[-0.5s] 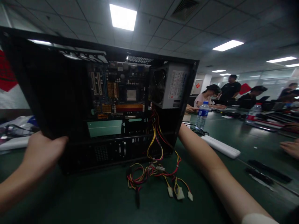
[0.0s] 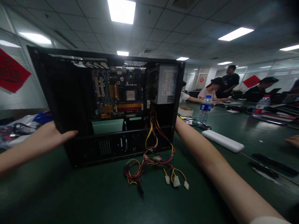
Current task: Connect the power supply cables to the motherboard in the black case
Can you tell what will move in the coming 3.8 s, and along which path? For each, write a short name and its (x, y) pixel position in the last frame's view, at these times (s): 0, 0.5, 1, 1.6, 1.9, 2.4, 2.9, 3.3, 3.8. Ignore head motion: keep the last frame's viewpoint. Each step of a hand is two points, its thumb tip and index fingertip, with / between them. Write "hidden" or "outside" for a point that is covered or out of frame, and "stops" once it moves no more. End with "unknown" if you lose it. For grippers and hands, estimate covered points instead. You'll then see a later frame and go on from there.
multicolored power supply cable bundle: (154, 159) (154, 159) (157, 158) (139, 147) (131, 142) (114, 132) (112, 102) (114, 100) (116, 105)

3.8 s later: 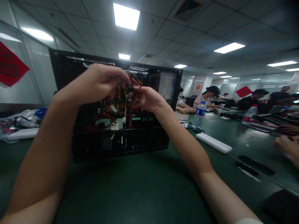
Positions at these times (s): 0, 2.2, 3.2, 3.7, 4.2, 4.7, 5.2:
multicolored power supply cable bundle: (119, 105) (140, 146) (137, 135) (137, 132) (136, 127) stops
left hand: (122, 83)/(128, 86) (172, 136)/(157, 138) (132, 118)/(121, 113) (130, 111)/(131, 109) (138, 81)/(139, 85) (137, 79)/(136, 84) (134, 78)/(133, 85)
right hand: (133, 89)/(131, 90) (150, 125)/(145, 123) (149, 91)/(142, 108) (130, 101)/(145, 105) (135, 78)/(137, 85) (139, 81)/(135, 83) (144, 77)/(146, 89)

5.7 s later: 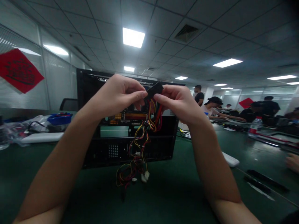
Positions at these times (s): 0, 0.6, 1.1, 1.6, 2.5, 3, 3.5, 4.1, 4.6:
multicolored power supply cable bundle: (141, 137) (144, 138) (144, 137) (143, 138) (134, 146) (131, 148) (127, 149) stops
left hand: (151, 97)/(147, 100) (154, 100)/(155, 100) (155, 105)/(157, 100) (145, 101)/(149, 90) (132, 121)/(132, 120) (135, 125)/(135, 125) unknown
right hand: (153, 98)/(152, 101) (155, 103)/(152, 95) (155, 103)/(152, 92) (150, 96)/(145, 92) (145, 121)/(138, 121) (142, 129)/(142, 128) (145, 121)/(143, 121) (144, 125)/(143, 126) (144, 129)/(144, 128)

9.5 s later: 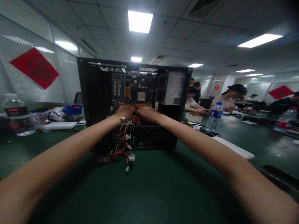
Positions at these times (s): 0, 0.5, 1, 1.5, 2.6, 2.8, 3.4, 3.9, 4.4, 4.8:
left hand: (136, 115)/(134, 114) (135, 114)/(134, 116) (137, 113)/(134, 115) (137, 113)/(134, 114) (142, 116)/(139, 116) (140, 116)/(139, 117) (140, 117)/(137, 121) (139, 118)/(137, 121) (141, 119)/(138, 122) (141, 117)/(139, 120)
right hand: (139, 114)/(138, 113) (142, 114)/(141, 114) (142, 114)/(141, 114) (145, 113)/(144, 115) (143, 112)/(145, 113) (142, 113)/(143, 114) (140, 114)/(141, 115) (139, 114)/(143, 118) (140, 115)/(146, 120) (142, 117)/(144, 121)

